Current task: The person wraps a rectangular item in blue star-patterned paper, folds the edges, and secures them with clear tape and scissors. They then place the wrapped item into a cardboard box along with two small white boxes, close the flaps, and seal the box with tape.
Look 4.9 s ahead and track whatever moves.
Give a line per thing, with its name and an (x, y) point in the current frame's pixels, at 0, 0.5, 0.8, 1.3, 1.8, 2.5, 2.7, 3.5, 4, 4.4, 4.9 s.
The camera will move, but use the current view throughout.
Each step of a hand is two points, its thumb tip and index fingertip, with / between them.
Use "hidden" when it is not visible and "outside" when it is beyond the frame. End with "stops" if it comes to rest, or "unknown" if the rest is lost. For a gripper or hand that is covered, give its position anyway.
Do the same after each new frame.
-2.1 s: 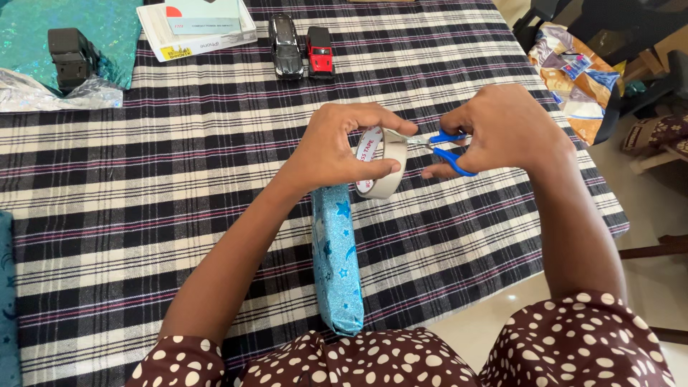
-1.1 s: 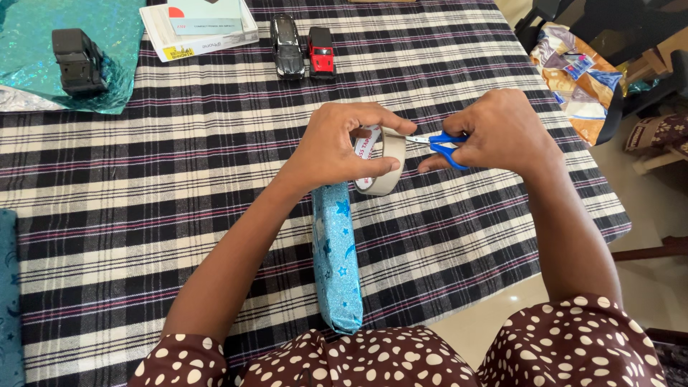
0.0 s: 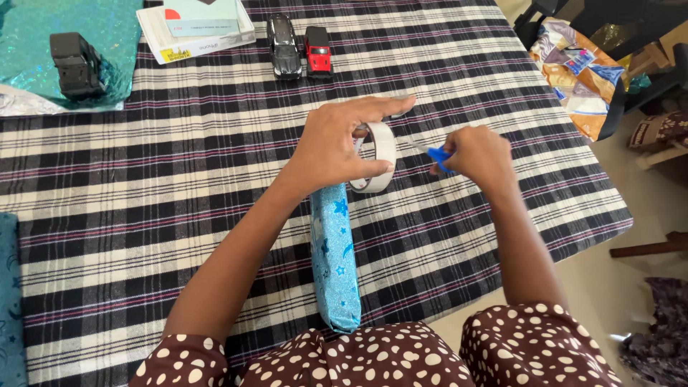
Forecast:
blue star-patterned wrapped gift: (334, 247) (334, 247) (335, 247) (336, 250) (334, 251) (334, 247) (335, 246) (347, 238) (342, 231) stops
clear tape roll: (372, 157) (373, 158) (373, 160) (374, 161) (392, 134) (410, 129) stops
blue-handled scissors: (432, 154) (415, 171) (410, 175) stops
left hand: (388, 167)/(412, 105) (389, 169)/(413, 106) (391, 171)/(414, 108) (386, 172)/(417, 116) (397, 163)/(413, 96) (388, 149)/(390, 63) (385, 151)/(395, 71) (359, 105)/(368, 63) (326, 102)/(326, 88) (326, 140)/(323, 127) (323, 139)/(321, 127)
right hand: (429, 172)/(450, 155) (428, 173)/(432, 170) (422, 184)/(420, 175) (385, 146)/(376, 124) (410, 119)/(400, 104) (417, 120)/(407, 103) (402, 136)/(406, 104) (409, 89)/(398, 91) (352, 117)/(335, 123) (343, 121)/(333, 111) (341, 124)/(328, 106)

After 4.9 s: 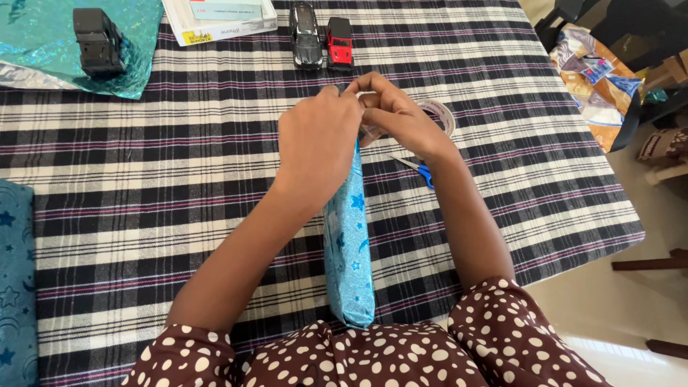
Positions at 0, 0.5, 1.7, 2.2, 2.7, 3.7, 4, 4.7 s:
left hand: (341, 126)/(340, 115) (344, 124)/(338, 127) (348, 120)/(346, 94) (348, 121)/(344, 96) (348, 123)/(342, 97) (349, 119)/(342, 98) (349, 120)/(341, 99) (349, 121)/(336, 101)
right hand: (361, 113)/(348, 94) (384, 121)/(354, 95) (349, 133)/(354, 79) (348, 128)/(367, 69) (353, 128)/(361, 79) (349, 129)/(352, 84) (345, 131)/(353, 88) (349, 136)/(361, 110)

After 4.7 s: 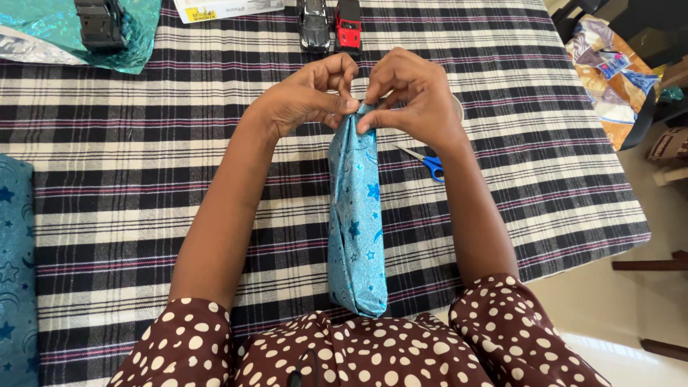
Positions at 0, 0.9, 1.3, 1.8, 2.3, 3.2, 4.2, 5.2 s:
blue star-patterned wrapped gift: (357, 211) (357, 217) (351, 212) (347, 213) (348, 214) (351, 209) (350, 211) (325, 201)
left hand: (358, 106)/(346, 85) (360, 111)/(356, 89) (363, 85)/(358, 88) (359, 120)/(357, 82) (353, 125)/(355, 87) (357, 119)/(354, 89) (354, 123)/(350, 88) (322, 102)/(297, 86)
right hand: (358, 122)/(372, 95) (363, 106)/(356, 81) (366, 89)/(360, 80) (367, 97)/(363, 88) (365, 99)/(363, 97) (361, 104)/(369, 92) (361, 107)/(373, 93) (373, 211)/(364, 185)

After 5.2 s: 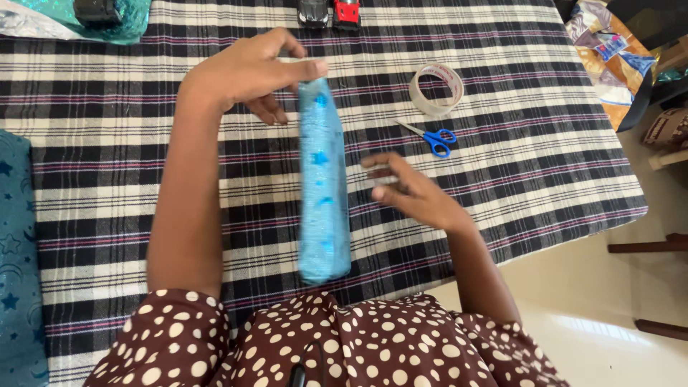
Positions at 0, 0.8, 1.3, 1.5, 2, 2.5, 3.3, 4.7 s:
blue star-patterned wrapped gift: (323, 180) (299, 115) (339, 95) (345, 97) (350, 105) (367, 129) (334, 103) (347, 104)
left hand: (318, 73)/(293, 57) (235, 49)/(240, 19) (241, 33)/outside (249, 35)/(236, 5) (251, 29)/(254, 27) (279, 143)/(304, 116) (345, 191)/(352, 182) (364, 194)/(383, 167)
right hand: (371, 190)/(363, 164) (338, 201)/(354, 162) (400, 149)/(420, 116) (404, 145)/(425, 116) (406, 151)/(430, 123) (456, 60)/(454, 38) outside/(337, 6) (368, 201)/(376, 192)

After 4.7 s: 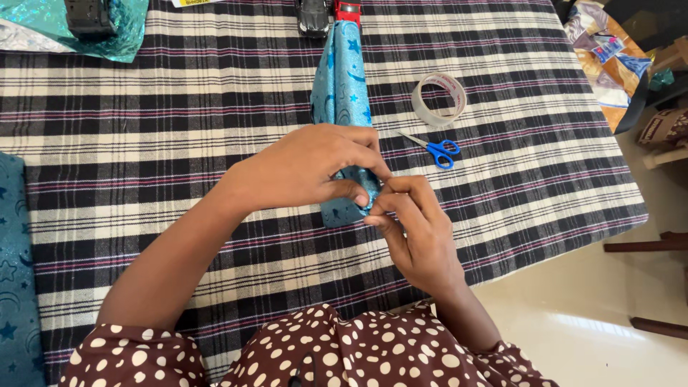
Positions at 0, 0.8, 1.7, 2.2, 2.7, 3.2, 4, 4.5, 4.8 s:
left hand: (364, 207)/(382, 181) (350, 232)/(397, 146) (369, 204)/(371, 189) (374, 197)/(369, 182) (374, 194)/(373, 181) (364, 202)/(380, 186) (353, 230)/(368, 197) (354, 229)/(370, 195) (354, 229)/(367, 191)
right hand: (368, 214)/(376, 205) (368, 207)/(390, 194) (366, 215)/(383, 209) (372, 230)/(383, 218) (367, 222)/(376, 214) (385, 215)/(391, 206) (372, 234)/(384, 213) (365, 226)/(373, 215) (368, 224)/(374, 215)

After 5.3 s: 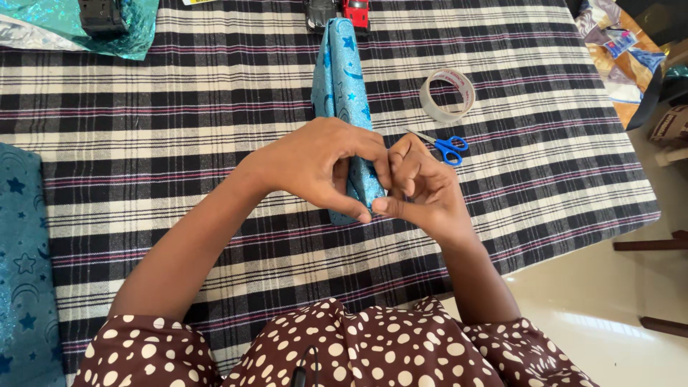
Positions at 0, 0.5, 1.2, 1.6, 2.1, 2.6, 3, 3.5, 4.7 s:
blue star-patterned wrapped gift: (346, 119) (346, 116) (336, 116) (282, 149) (275, 169) (282, 171) (282, 155) (312, 186) (315, 181)
left hand: (366, 225)/(377, 187) (369, 216)/(377, 175) (353, 213)/(354, 189) (243, 236)/(249, 215) (209, 227)/(235, 226) (283, 164)/(260, 119) (217, 121)/(203, 92) (307, 170)/(287, 126) (272, 176)/(248, 139)
right hand: (373, 208)/(410, 196) (375, 199)/(412, 197) (403, 162)/(412, 159) (363, 174)/(372, 151) (351, 163)/(363, 128) (281, 157)/(279, 111) (316, 99)/(312, 77) (329, 160)/(340, 111) (371, 143)/(360, 117)

